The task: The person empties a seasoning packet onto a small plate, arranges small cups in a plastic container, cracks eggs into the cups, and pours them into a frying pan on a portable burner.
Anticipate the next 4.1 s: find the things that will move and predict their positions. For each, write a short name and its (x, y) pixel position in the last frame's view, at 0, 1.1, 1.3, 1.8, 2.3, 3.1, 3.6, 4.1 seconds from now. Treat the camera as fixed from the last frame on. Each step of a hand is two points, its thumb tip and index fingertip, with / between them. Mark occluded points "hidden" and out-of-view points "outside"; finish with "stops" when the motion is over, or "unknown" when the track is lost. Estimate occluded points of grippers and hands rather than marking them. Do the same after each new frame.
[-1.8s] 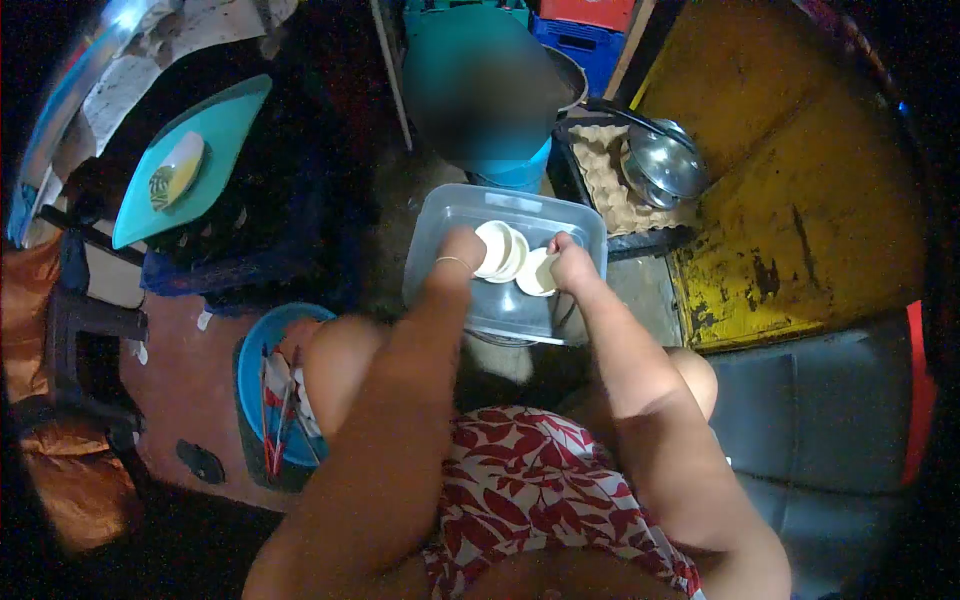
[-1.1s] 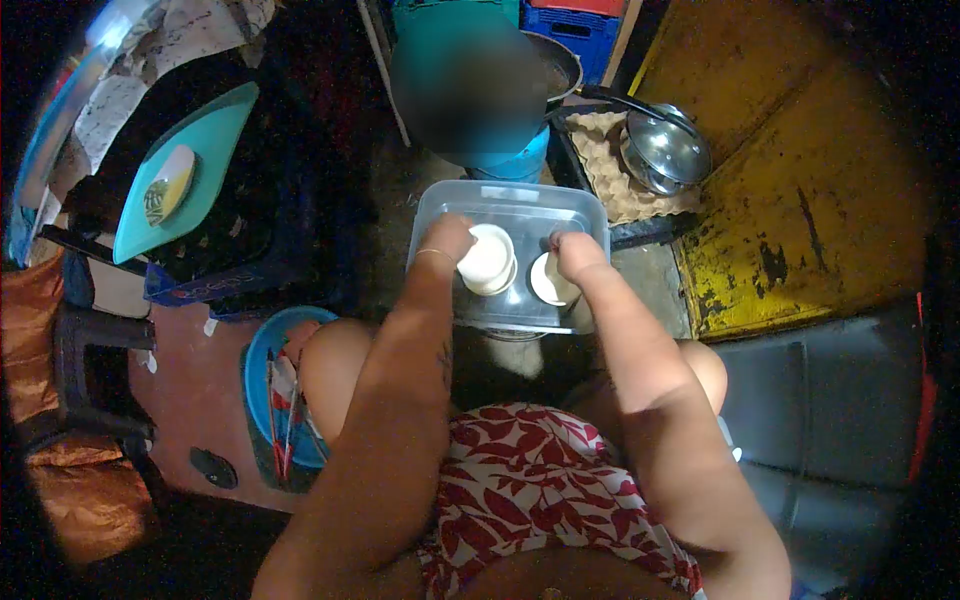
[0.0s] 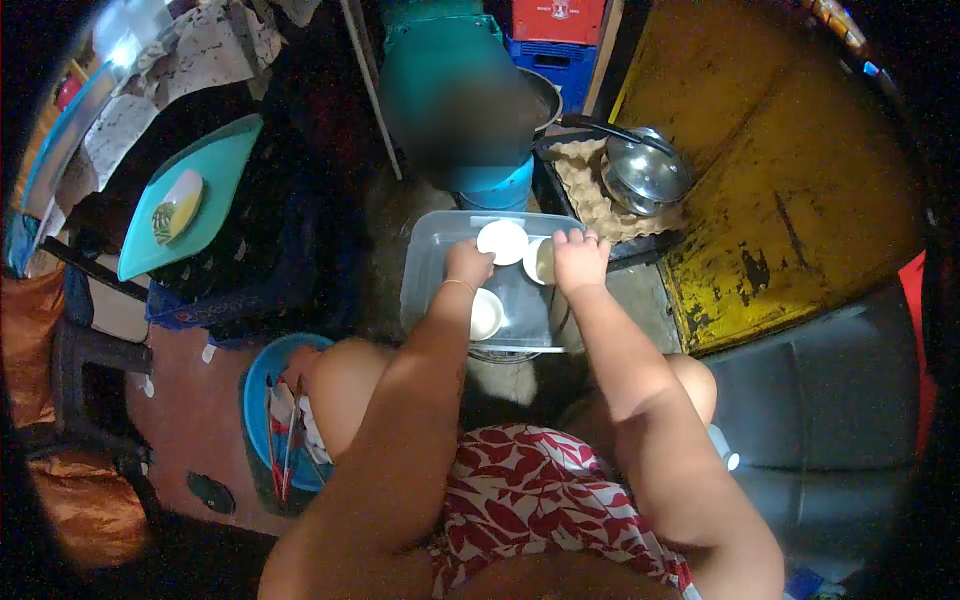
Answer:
white egg: hidden hidden hidden hidden hidden hidden (230, 363) (347, 335)
left hand: (494, 252)/(490, 255) (316, 192)/(303, 196) (149, 225)/(144, 241) (173, 230)/(169, 229) (193, 290)/(194, 291) (338, 404)/(331, 396) (218, 380)/(202, 360) (323, 422)/(318, 415)
right hand: (562, 249)/(561, 246) (518, 247)/(532, 236) (511, 250)/(522, 241) (536, 228)/(549, 226) (563, 220)/(569, 213) (387, 290)/(385, 280) (219, 346)/(224, 354) (336, 309)/(330, 305)

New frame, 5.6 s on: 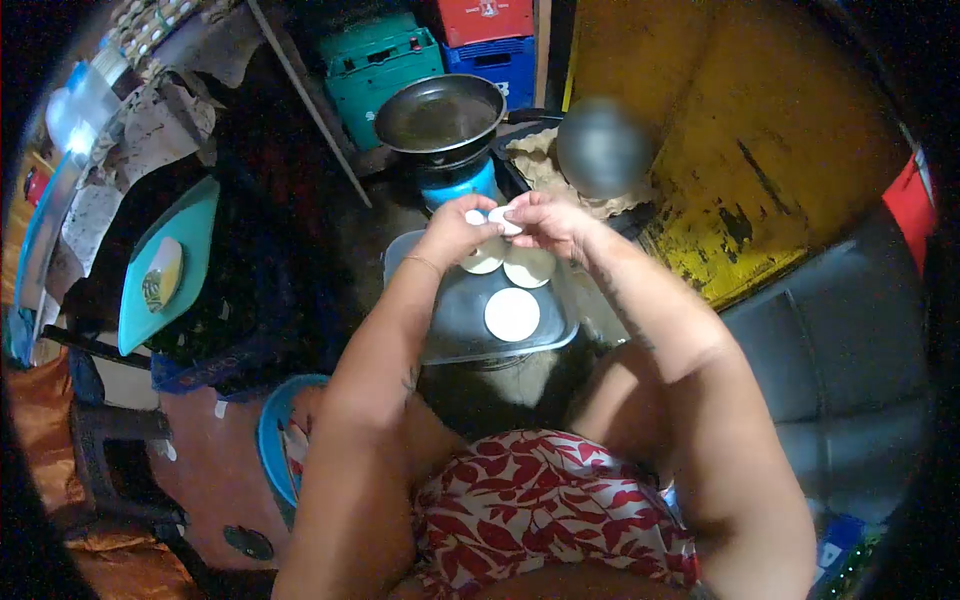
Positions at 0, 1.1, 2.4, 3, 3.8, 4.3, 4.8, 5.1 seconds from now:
white egg: (506, 219) (477, 236) (480, 241) (661, 268) hidden hidden hidden hidden
white egg: (475, 217) hidden hidden (468, 190) (459, 232) (472, 208) (498, 267) (534, 260)
left hand: (501, 228)/(495, 212) (483, 242)/(472, 225) (466, 250)/(458, 230) (503, 181)/(501, 171) (474, 192)/(468, 206) (495, 222)/(485, 204) (480, 259)/(462, 217) (220, 372)/(216, 357)
right hand: (507, 212)/(508, 209) (486, 247)/(477, 224) (511, 247)/(508, 238) (678, 238)/(668, 236) (779, 540)/(781, 541) (795, 370)/(804, 352) (495, 240)/(483, 241) (530, 244)/(526, 239)

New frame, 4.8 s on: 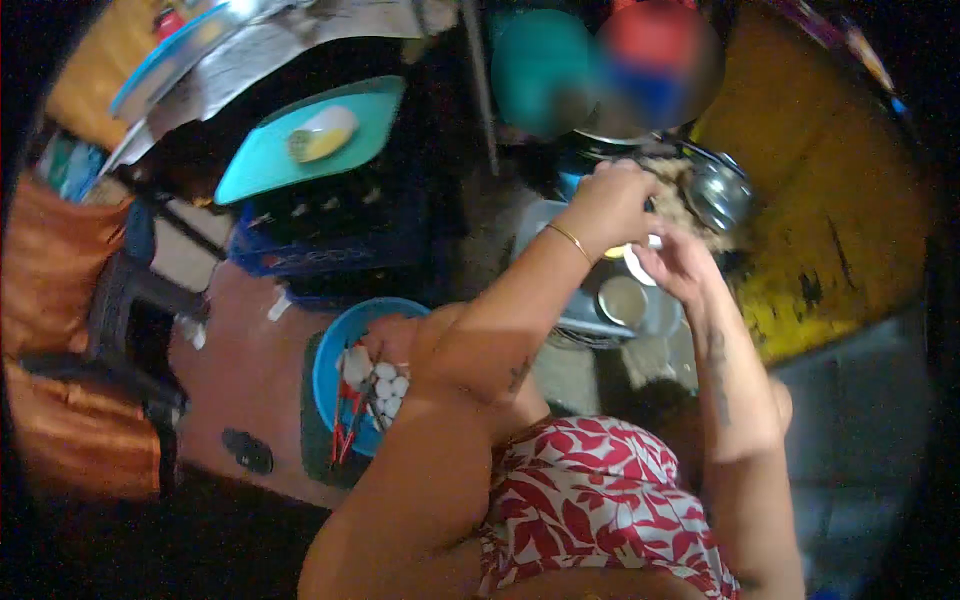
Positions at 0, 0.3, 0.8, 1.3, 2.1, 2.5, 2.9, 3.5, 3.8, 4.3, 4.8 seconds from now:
white egg: (651, 240) (663, 253) (642, 253) (643, 256) (668, 242) (672, 243) (674, 266) (663, 279) hidden hidden hidden
white egg: hidden hidden (379, 370) (459, 327) (668, 211) (647, 218) (651, 234) (651, 252) (655, 253) stops
left hand: (656, 220)/(649, 184) (380, 226)/(375, 215) (400, 375)/(393, 375) (388, 344)/(382, 343) (675, 220)/(667, 195) (657, 226)/(658, 224) (656, 249)/(647, 228) (646, 255)/(651, 243) (646, 257)/(654, 243) (650, 262)/(653, 241) (654, 250)/(659, 241)
right hand: (657, 217)/(644, 215) (665, 238)/(660, 235) (647, 236)/(638, 239) (649, 238)/(640, 238) (679, 226)/(658, 224) (677, 219)/(667, 226) (657, 243)/(656, 231) (651, 264)/(647, 249) (654, 262)/(653, 244) (657, 256)/(654, 240) (669, 257)/(665, 251)

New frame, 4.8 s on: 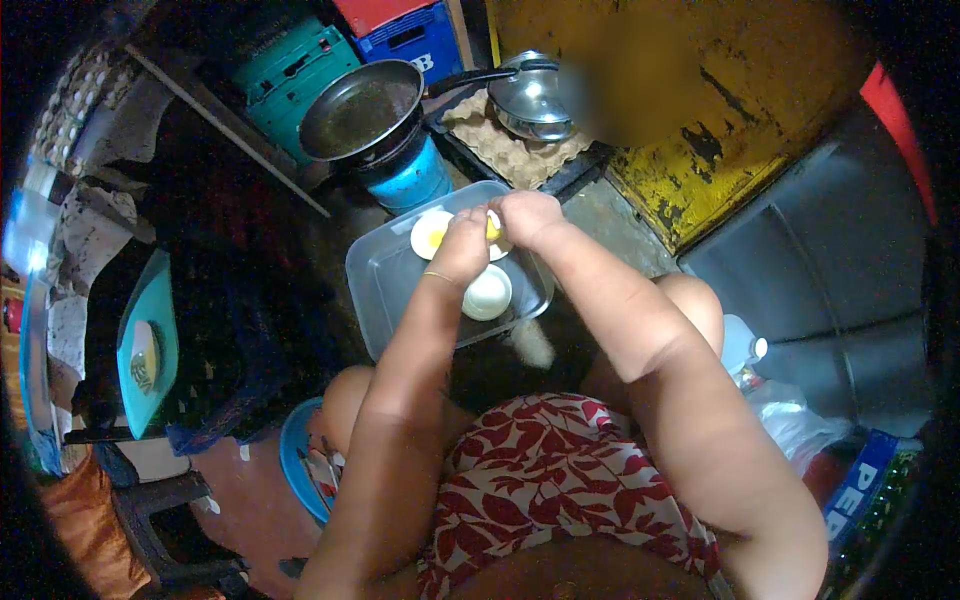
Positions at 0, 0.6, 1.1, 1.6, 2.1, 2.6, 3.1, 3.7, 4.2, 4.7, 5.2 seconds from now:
white egg: hidden hidden hidden hidden (509, 234) (650, 242) (704, 270) (758, 302) (460, 303) (469, 269) (433, 244)
white egg: (492, 220) (475, 221) (470, 216) (492, 203) (486, 200) (641, 166) (816, 455) hidden hidden hidden hidden
white egg: hidden hidden hidden hidden hidden hidden hidden hidden hidden (335, 453) (387, 258)
left hand: (484, 225)/(486, 209) (468, 228)/(471, 217) (463, 224)/(463, 208) (466, 206)/(463, 188) (478, 201)/(466, 167) (415, 185)/(421, 188) (441, 205)/(440, 207) (265, 382)/(253, 352) (389, 465)/(383, 458) (333, 458)/(324, 450) (389, 275)/(366, 230)
right hand: (503, 223)/(499, 215) (496, 221)/(490, 214) (500, 216)/(496, 207) (503, 210)/(503, 189) (483, 222)/(488, 194) (651, 206)/(637, 165) (806, 470)/(821, 444) (751, 273)/(727, 223) (447, 269)/(439, 282) (469, 247)/(450, 258) (422, 207)/(399, 226)

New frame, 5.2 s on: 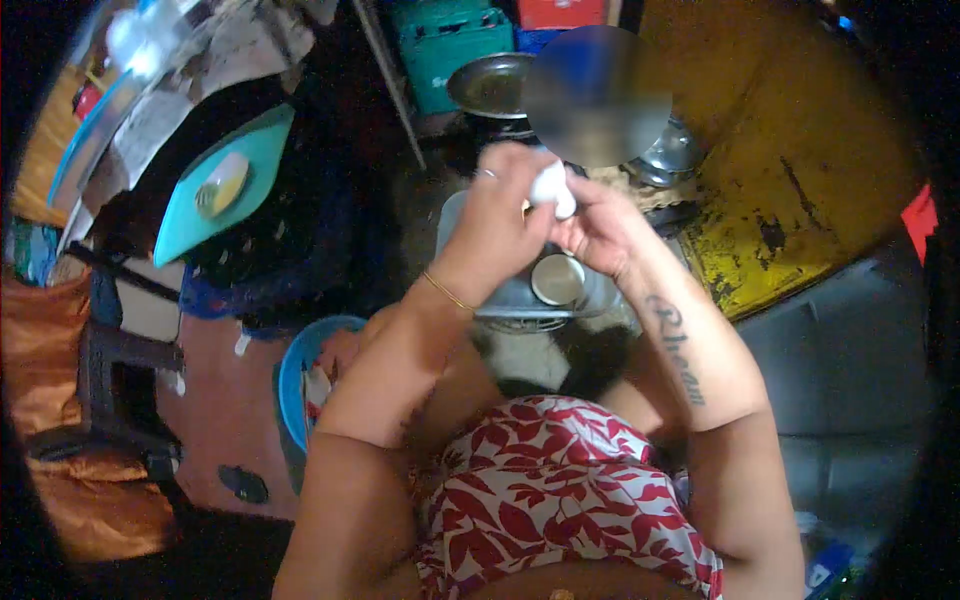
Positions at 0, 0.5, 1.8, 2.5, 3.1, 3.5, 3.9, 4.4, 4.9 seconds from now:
white egg: (564, 202) (581, 188) (556, 251) (575, 252) (591, 227) (824, 475) hidden hidden hidden
white egg: (547, 183) (526, 167) hidden (546, 237) (551, 233) (555, 230) (464, 250) (334, 285) hidden
left hand: (539, 199)/(546, 153) (546, 172)/(544, 163) (545, 264)/(549, 252) (552, 247)/(549, 227) (546, 192)/(545, 191) (569, 199)/(567, 206) (550, 203)/(547, 202) (353, 299)/(335, 262) (382, 404)/(377, 399)
right hand: (569, 170)/(542, 177) (582, 194)/(573, 183) (569, 265)/(563, 255) (571, 267)/(573, 233) (594, 247)/(597, 204) (805, 486)/(828, 459) (788, 503)/(808, 489) (692, 242)/(689, 209) (604, 264)/(590, 245)

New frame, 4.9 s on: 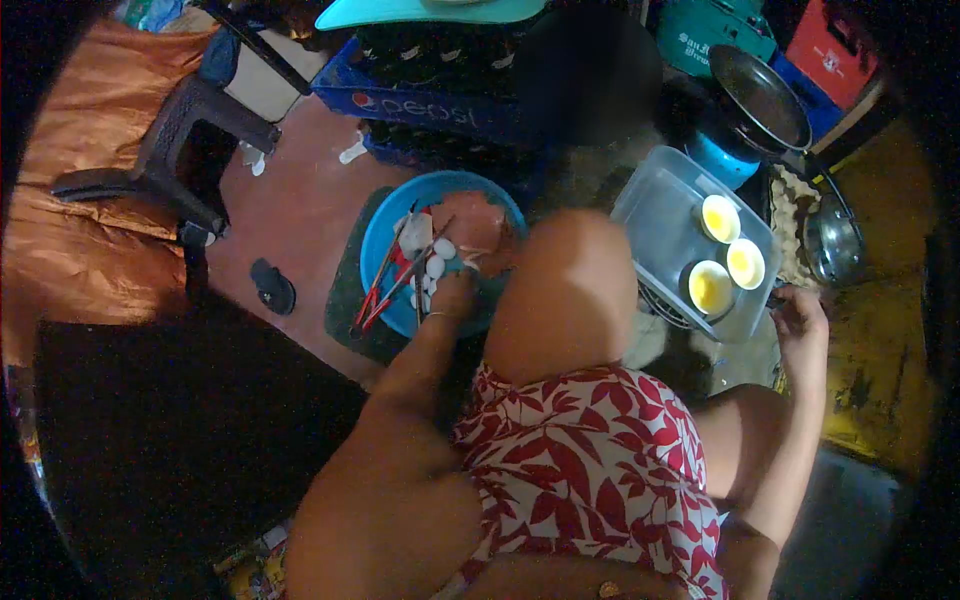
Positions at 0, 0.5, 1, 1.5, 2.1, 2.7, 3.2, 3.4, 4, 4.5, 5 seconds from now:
small white leaf-patterned plate: outside outside outside outside outside outside (646, 103) (641, 106) (628, 113) stops
left hand: (473, 288)/(470, 279) (482, 285)/(478, 274) (453, 71)/(440, 84) outside/(403, 2) (419, 7)/(409, 8) outside (616, 99)/(603, 77) (609, 105)/(596, 87) (594, 110)/(581, 94) (596, 113)/(584, 97) (600, 115)/(593, 99)
right hand: (779, 317)/(782, 295) (749, 337)/(752, 304) (763, 327)/(769, 308) (767, 335)/(780, 310) (756, 337)/(766, 309) (789, 208)/(794, 196) (677, 126)/(677, 112) (677, 115)/(675, 107) (737, 210)/(741, 210) (724, 152)/(728, 149) (652, 114)/(655, 111)

